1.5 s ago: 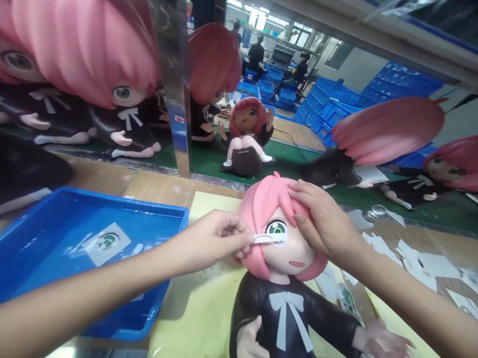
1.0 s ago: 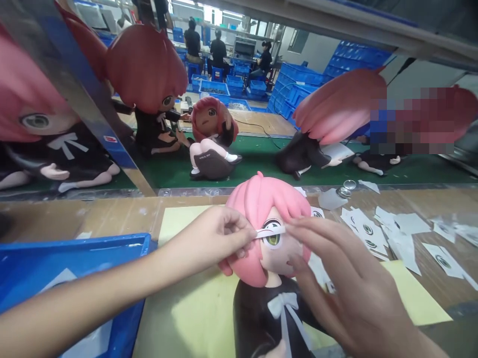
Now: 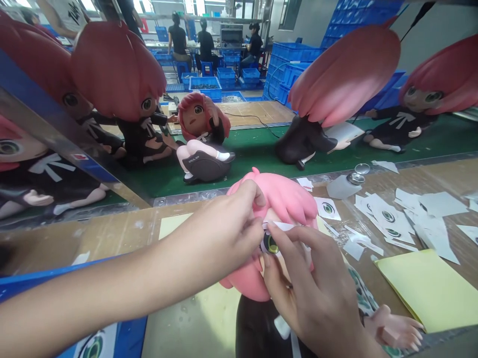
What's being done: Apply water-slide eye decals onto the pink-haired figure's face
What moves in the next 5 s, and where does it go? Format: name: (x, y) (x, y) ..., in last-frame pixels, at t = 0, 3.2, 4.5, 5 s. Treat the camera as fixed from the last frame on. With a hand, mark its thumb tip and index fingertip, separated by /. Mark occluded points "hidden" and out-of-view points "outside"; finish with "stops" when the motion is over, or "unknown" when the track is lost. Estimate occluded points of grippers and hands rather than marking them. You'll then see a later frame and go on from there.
pink-haired figure in black dress: (265, 278) (269, 289) (279, 280) (278, 280)
right hand: (273, 251)/(274, 229) (271, 252)/(276, 220) (291, 254)/(298, 230) (295, 251)/(301, 230)

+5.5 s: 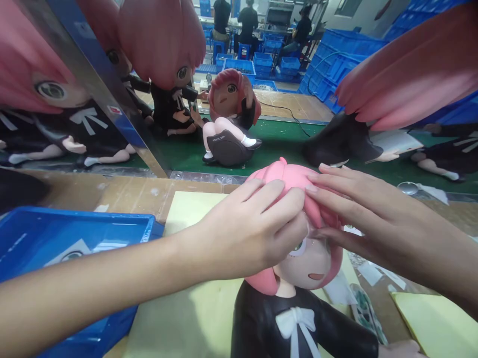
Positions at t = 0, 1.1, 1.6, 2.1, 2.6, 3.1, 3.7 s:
pink-haired figure in black dress: (293, 278) (291, 277) (293, 275) (301, 279) (299, 275) (302, 268) (302, 266)
left hand: (289, 226)/(292, 218) (285, 237)/(298, 218) (291, 231)/(297, 216) (300, 235)/(303, 215) (297, 229)/(301, 210) (300, 230)/(306, 206) (301, 225)/(304, 211)

